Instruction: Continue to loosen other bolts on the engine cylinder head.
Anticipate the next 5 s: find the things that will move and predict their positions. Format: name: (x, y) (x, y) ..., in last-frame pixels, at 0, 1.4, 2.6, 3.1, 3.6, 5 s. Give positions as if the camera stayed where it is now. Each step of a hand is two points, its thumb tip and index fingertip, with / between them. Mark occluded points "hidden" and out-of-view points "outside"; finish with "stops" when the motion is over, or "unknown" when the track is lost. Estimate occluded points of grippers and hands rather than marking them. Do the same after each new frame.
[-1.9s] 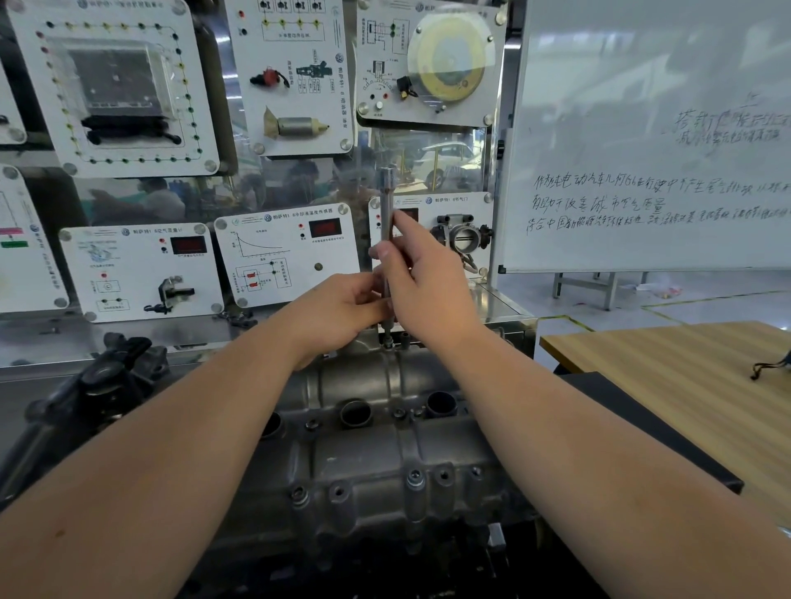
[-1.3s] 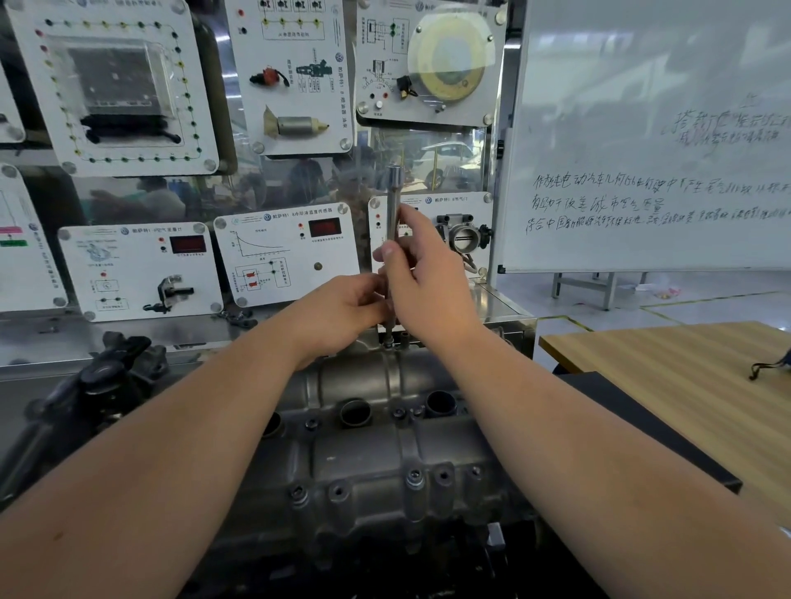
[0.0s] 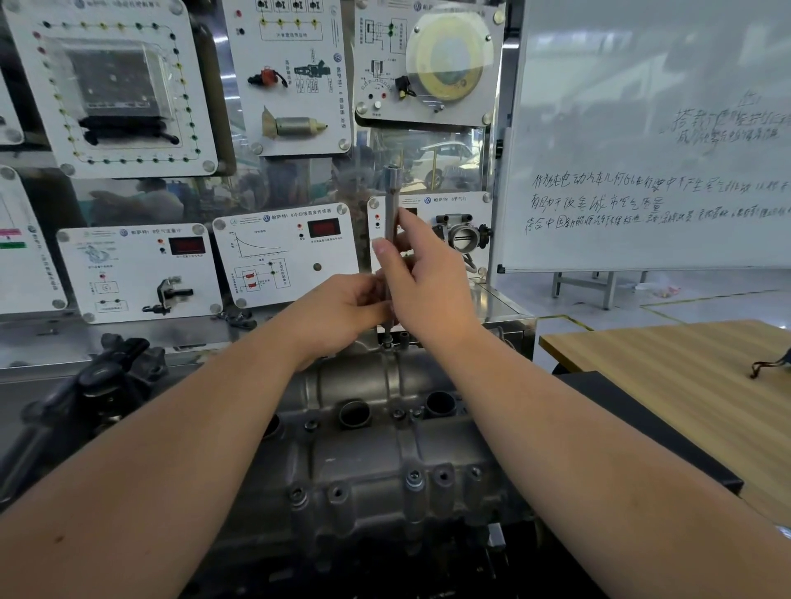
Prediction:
left hand: (398, 304)/(408, 297) (397, 306)/(399, 302) (399, 310)/(410, 303) (395, 308)/(394, 298) stops

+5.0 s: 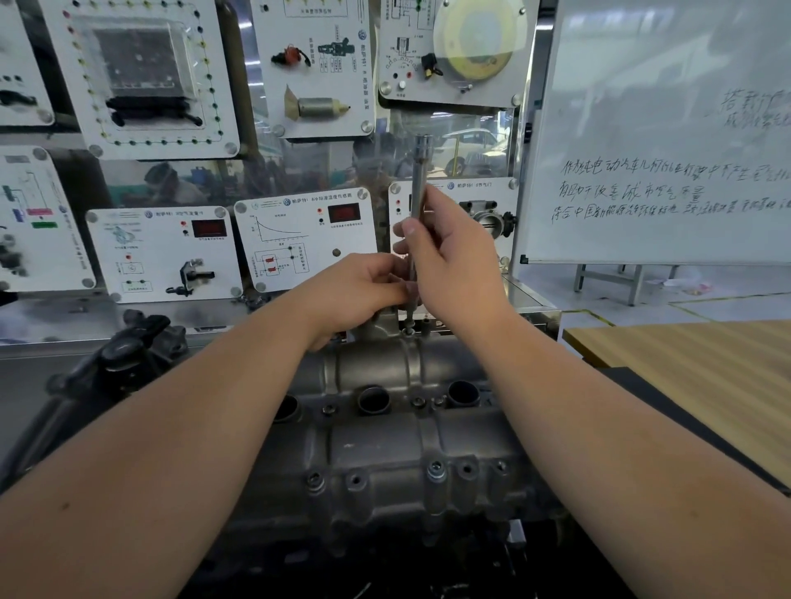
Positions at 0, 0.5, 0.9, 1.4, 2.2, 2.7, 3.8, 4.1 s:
right hand: (413, 222)/(402, 204) (414, 221)/(410, 189) (404, 221)/(406, 210) (407, 219)/(408, 184) (404, 220)/(397, 203) (403, 223)/(398, 217) (413, 223)/(414, 182) (403, 227)/(398, 223)

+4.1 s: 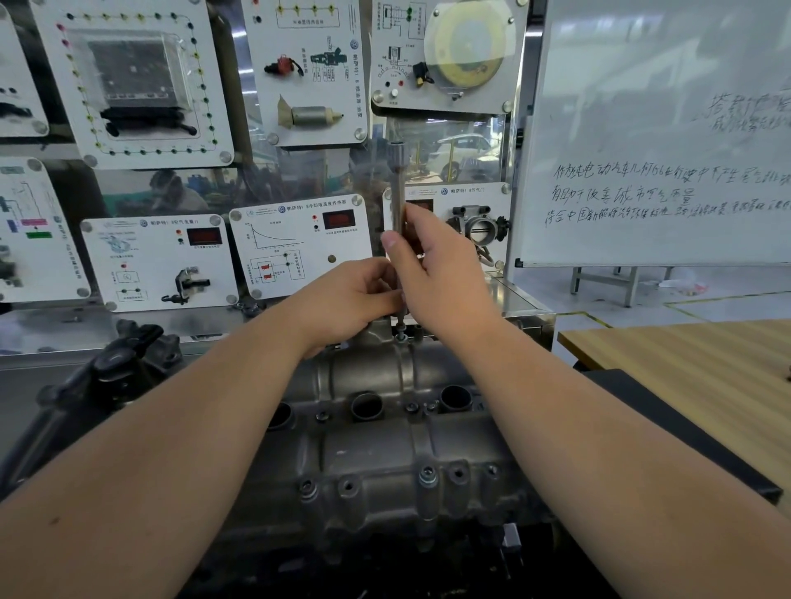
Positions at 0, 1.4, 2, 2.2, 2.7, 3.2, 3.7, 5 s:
right hand: (393, 234)/(389, 230) (395, 229)/(396, 192) (397, 226)/(398, 185) (395, 228)/(395, 237) (397, 228)/(394, 202) (393, 232)/(386, 222) (395, 227)/(389, 223) (390, 226)/(396, 188)

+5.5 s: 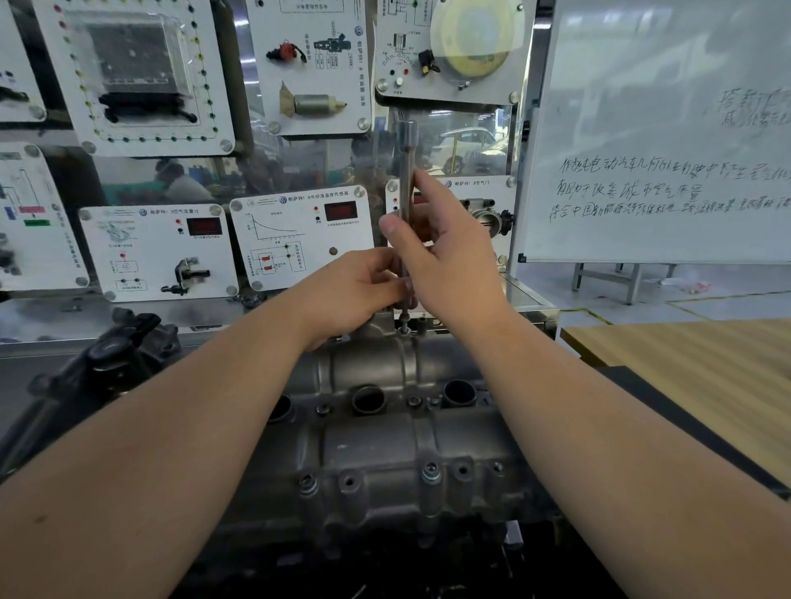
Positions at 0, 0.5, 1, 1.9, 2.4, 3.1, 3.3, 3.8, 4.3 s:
right hand: (392, 217)/(405, 169) (388, 218)/(405, 163) (391, 218)/(404, 166) (405, 213)/(417, 156) (406, 212)/(416, 159) (405, 213)/(407, 180) (397, 219)/(404, 183) stops

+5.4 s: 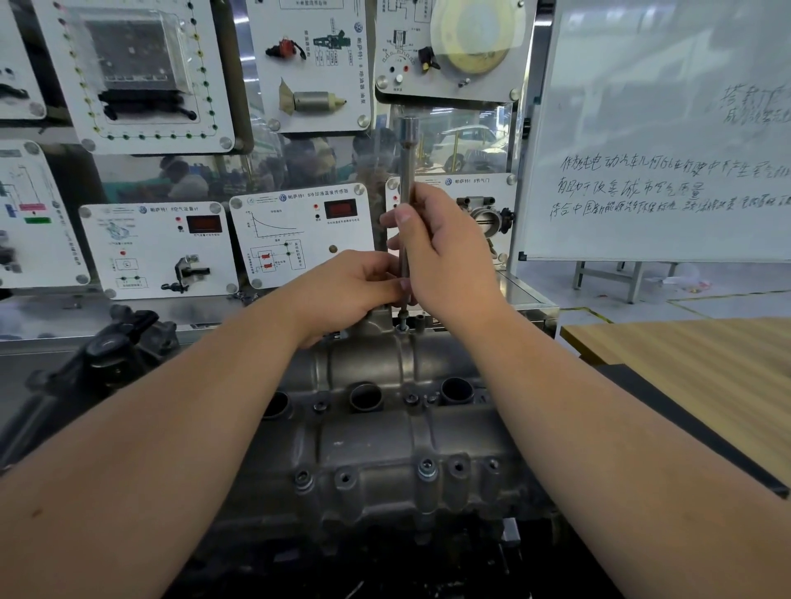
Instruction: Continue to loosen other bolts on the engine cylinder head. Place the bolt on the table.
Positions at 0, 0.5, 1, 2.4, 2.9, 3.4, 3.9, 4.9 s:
steel socket extension bar with bit: (405, 209) (406, 207) (431, 196) hidden hidden hidden hidden (782, 475)
long dark steel bolt: (403, 321) (404, 324) hidden outside hidden hidden hidden hidden
left hand: (409, 285)/(414, 284) (409, 320)/(408, 306) (413, 320)/(406, 315) outside unknown
right hand: (407, 209)/(393, 201) (403, 216)/(394, 203) (430, 197)/(434, 164) unknown

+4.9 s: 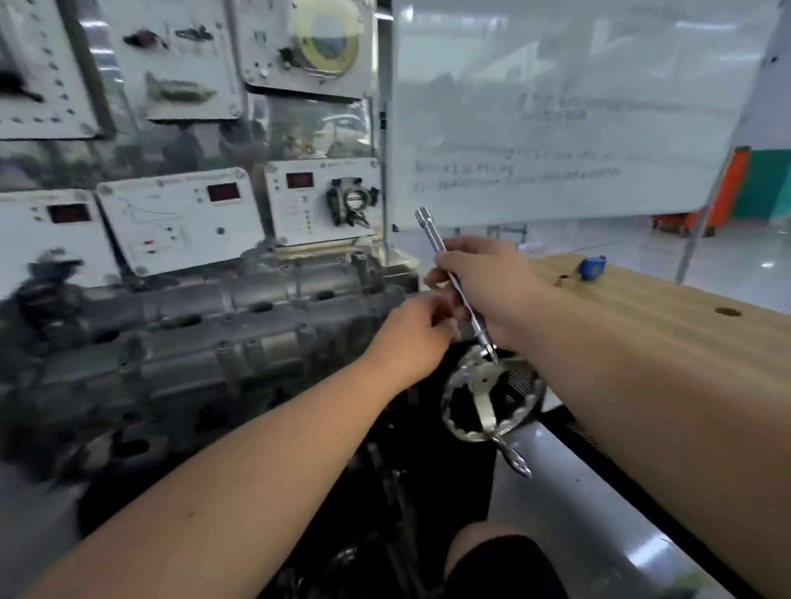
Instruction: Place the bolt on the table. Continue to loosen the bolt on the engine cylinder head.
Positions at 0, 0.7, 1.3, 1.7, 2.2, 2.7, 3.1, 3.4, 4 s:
steel socket extension bar with bit: (457, 284) outside outside outside (469, 285) (271, 217) (203, 190) (208, 197) (200, 197)
left hand: (449, 324)/(455, 329) outside outside outside (479, 327)/(487, 324) (224, 243)/(224, 229) (211, 247)/(214, 238) (217, 245)/(224, 247) (222, 246)/(222, 260)
right hand: (438, 262)/(432, 257) outside outside outside (454, 266)/(451, 265) (262, 193)/(251, 191) (190, 158)/(186, 179) (196, 170)/(181, 177) (177, 116)/(162, 153)

